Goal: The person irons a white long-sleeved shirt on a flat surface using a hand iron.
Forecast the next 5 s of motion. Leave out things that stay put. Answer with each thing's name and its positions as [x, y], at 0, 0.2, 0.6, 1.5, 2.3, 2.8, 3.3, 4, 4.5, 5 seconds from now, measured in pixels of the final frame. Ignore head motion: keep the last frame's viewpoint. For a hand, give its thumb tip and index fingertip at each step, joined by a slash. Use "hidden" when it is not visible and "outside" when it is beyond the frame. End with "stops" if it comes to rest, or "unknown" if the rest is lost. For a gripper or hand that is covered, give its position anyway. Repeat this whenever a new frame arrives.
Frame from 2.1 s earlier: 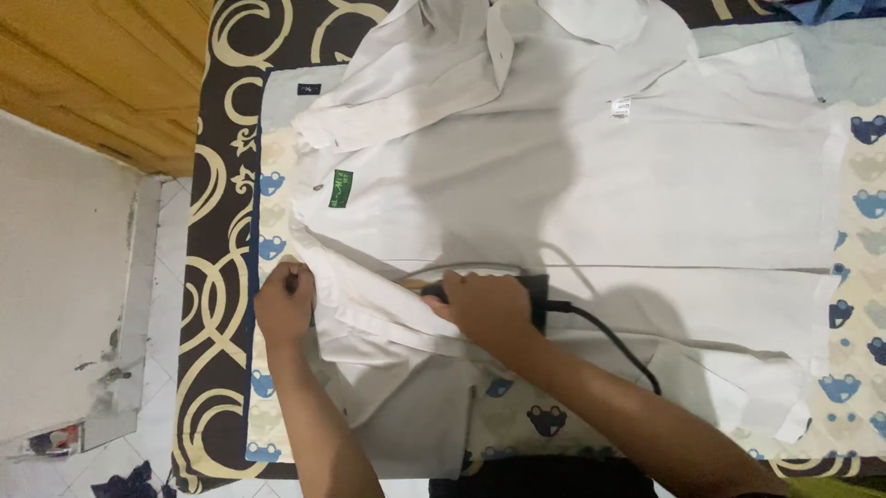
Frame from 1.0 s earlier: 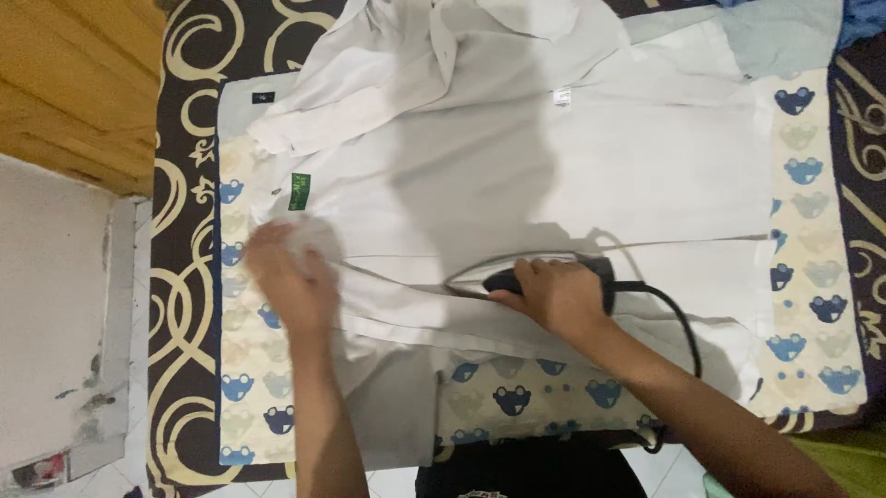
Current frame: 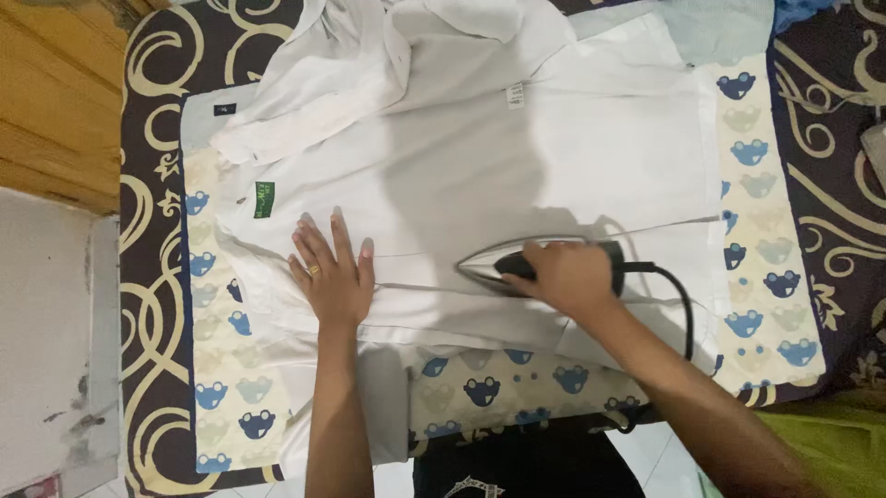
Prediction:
black and silver iron: [543, 267] [551, 272] [514, 280] [625, 285] [649, 248] [653, 265] [632, 281] [598, 283] [577, 294] [658, 290]
white long-sleeved shirt: [468, 201] [468, 201] [468, 201] [468, 201] [468, 201] [468, 201] [468, 201] [490, 211] [475, 212] [478, 211]
left hand: [368, 249]/[334, 217] [318, 253]/[303, 221] [288, 274]/[257, 246] [286, 277]/[251, 248] [289, 276]/[272, 250] [288, 285]/[269, 252] [421, 294]/[415, 283] [534, 374]/[519, 368] [426, 288]/[420, 263] [437, 281]/[428, 266]
right hand: [505, 279]/[538, 267] [511, 269]/[546, 270] [482, 271]/[506, 282] [607, 276]/[625, 286] [633, 218]/[650, 234] [632, 259]/[652, 267] [607, 285]/[628, 287] [569, 284]/[589, 289] [543, 299]/[562, 304] [637, 281]/[653, 286]

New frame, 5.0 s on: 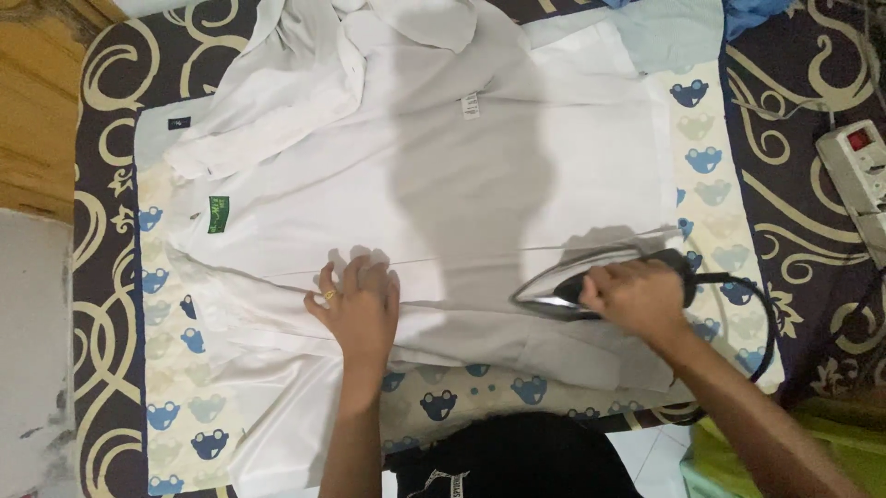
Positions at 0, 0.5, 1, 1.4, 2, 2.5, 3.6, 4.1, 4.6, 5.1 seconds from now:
black and silver iron: [606, 285] [633, 193] [700, 256] [664, 252] [621, 263] [585, 291] [627, 297] [654, 224] [628, 227] [596, 154]
left hand: [390, 282]/[381, 268] [469, 264]/[467, 249] [470, 254]/[466, 250] [471, 255]/[463, 252] [412, 270]/[404, 265] [383, 280]/[376, 273] [452, 307]/[450, 292] [465, 322]/[466, 298] [401, 289]/[399, 273] [245, 314]/[215, 297]
right hand: [586, 278]/[603, 282] [637, 158]/[647, 170] [709, 230]/[725, 239] [658, 227]/[672, 237] [607, 241]/[623, 256] [565, 277]/[582, 286] [607, 293]/[625, 299] [650, 193]/[663, 212] [611, 210]/[627, 220] [583, 121]/[599, 139]

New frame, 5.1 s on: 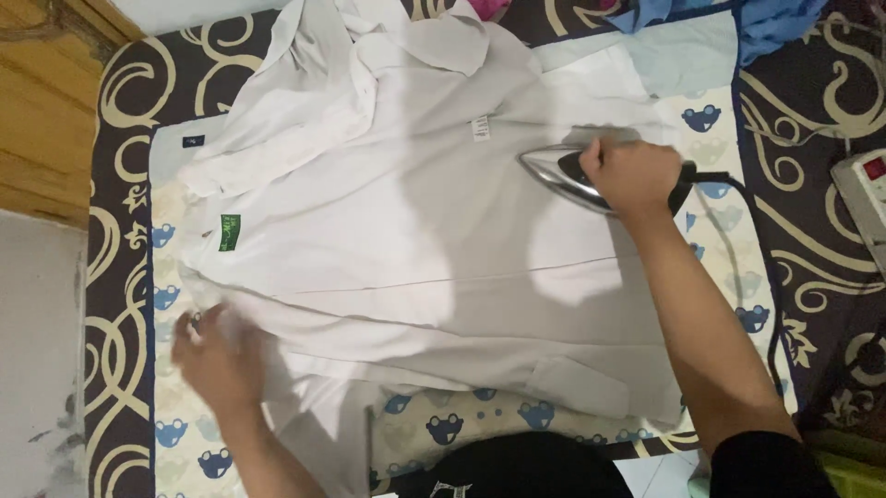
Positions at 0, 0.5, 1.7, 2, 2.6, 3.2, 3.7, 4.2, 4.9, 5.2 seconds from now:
black and silver iron: [606, 178] [545, 240] [618, 214] [627, 162] [534, 233] [480, 190] [445, 229] [433, 192] [404, 171] [365, 241]
white long-sleeved shirt: [440, 235] [441, 238] [436, 239] [440, 239] [435, 239] [434, 221] [434, 221] [434, 221] [434, 221] [431, 206]
left hand: [255, 328]/[226, 310] [217, 328]/[210, 339] [204, 326]/[210, 344] [204, 325]/[208, 339] [202, 324]/[202, 342] [290, 283]/[274, 257] [275, 235]/[261, 210] [266, 173]/[249, 162] [240, 205]/[228, 177] [216, 227]/[167, 214]
right hand: [594, 146]/[610, 164] [526, 222]/[543, 233] [579, 217]/[626, 207] [588, 151]/[632, 142] [495, 247]/[533, 236] [434, 181]/[473, 178] [401, 244]/[430, 222] [394, 211]/[427, 195] [360, 168]/[402, 168] [327, 263]/[360, 241]

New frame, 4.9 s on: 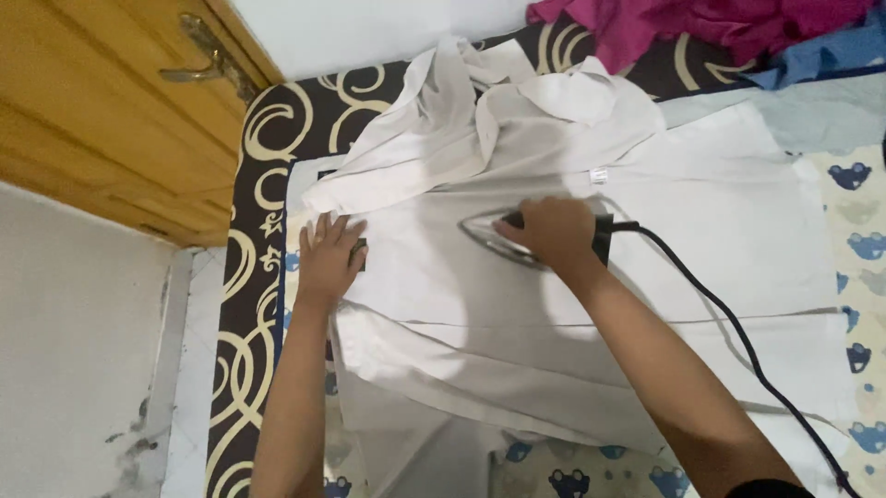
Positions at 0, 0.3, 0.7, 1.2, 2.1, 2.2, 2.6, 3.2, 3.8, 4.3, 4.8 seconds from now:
black and silver iron: [537, 235] [492, 301] [475, 224] [440, 288] [387, 234] [397, 218] [423, 258] [496, 238] [543, 254] [707, 244] [832, 219]
white long-sleeved shirt: [561, 277] [562, 273] [561, 276] [548, 270] [538, 273] [542, 272] [550, 274] [557, 285] stops
left hand: [366, 247]/[358, 220] [343, 266]/[300, 248] [329, 268]/[322, 276] [316, 266]/[321, 283] [310, 261]/[320, 284] [322, 263]/[319, 292] [336, 271]/[319, 284] [335, 275]/[320, 281] [413, 250]/[398, 215] [449, 243]/[405, 216] [471, 226]/[419, 201]
right hand: [494, 228]/[533, 230] [454, 319]/[484, 299] [434, 224]/[471, 215] [399, 308]/[431, 291] [347, 247]/[376, 223] [353, 222]/[384, 208] [377, 255]/[412, 253] [451, 224]/[488, 227] [503, 237]/[533, 239] [666, 226]/[704, 231] [799, 192]/[854, 201]

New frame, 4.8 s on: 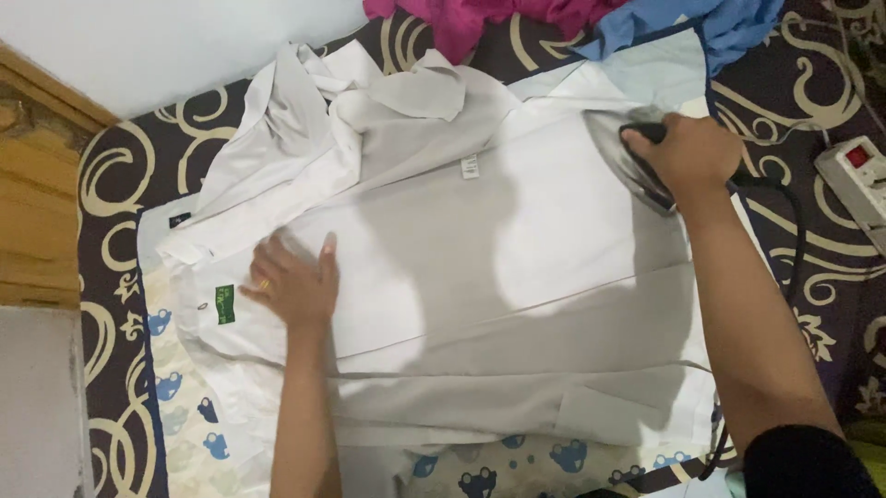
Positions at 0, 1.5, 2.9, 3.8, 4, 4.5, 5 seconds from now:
black and silver iron: [653, 159] [637, 250] [553, 233] [662, 191] stops
left hand: [335, 244]/[275, 232] [417, 292]/[422, 280] [354, 311]/[319, 278] [280, 227]/[270, 204] [294, 228]/[272, 211] [265, 208]/[259, 210] [319, 215]/[317, 203]
right hand: [624, 140]/[670, 137] [601, 270]/[629, 246] [520, 205]/[557, 200] [622, 116]/[614, 95] [623, 98]/[625, 84] [623, 119]/[630, 94] [626, 136]/[613, 115]

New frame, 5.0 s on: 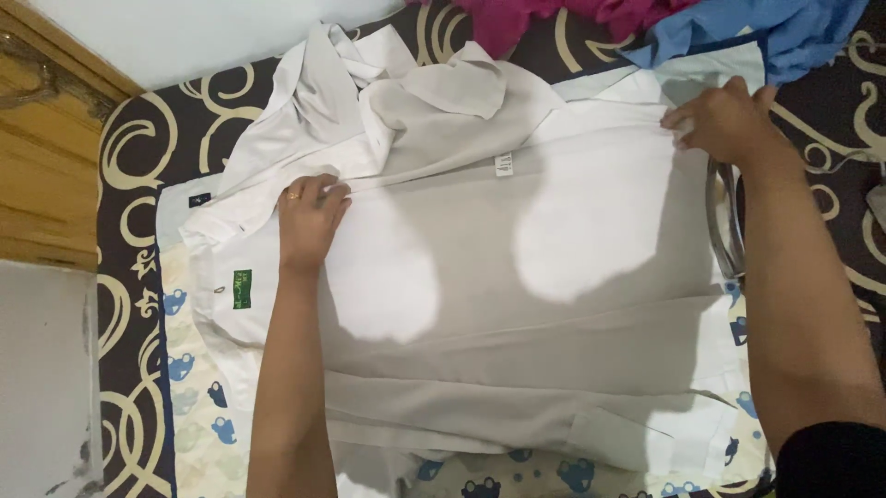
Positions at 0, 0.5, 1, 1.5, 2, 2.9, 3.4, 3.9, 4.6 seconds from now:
black and silver iron: [731, 221] [731, 221] [731, 221] [731, 221] [731, 221] [788, 205] [738, 121] [646, 152] [588, 168]
white long-sleeved shirt: [468, 279] [466, 281] [464, 281] [470, 279] [472, 276] [466, 256] [466, 256] [466, 256] [452, 272]
left hand: [345, 202]/[344, 190] [333, 209]/[331, 204] [324, 210]/[331, 196] [368, 212]/[373, 191] [528, 229]/[514, 175] [674, 213]/[682, 166] [515, 187]/[526, 169] [337, 203]/[324, 184] [277, 199]/[259, 165]
right hand: [679, 153]/[668, 128] [694, 132]/[686, 130] [685, 125]/[677, 129] [683, 131]/[683, 139] [644, 96]/[648, 85] [782, 202]/[815, 200] [678, 137]/[731, 112] [610, 160]/[649, 140] [563, 168]/[602, 149]

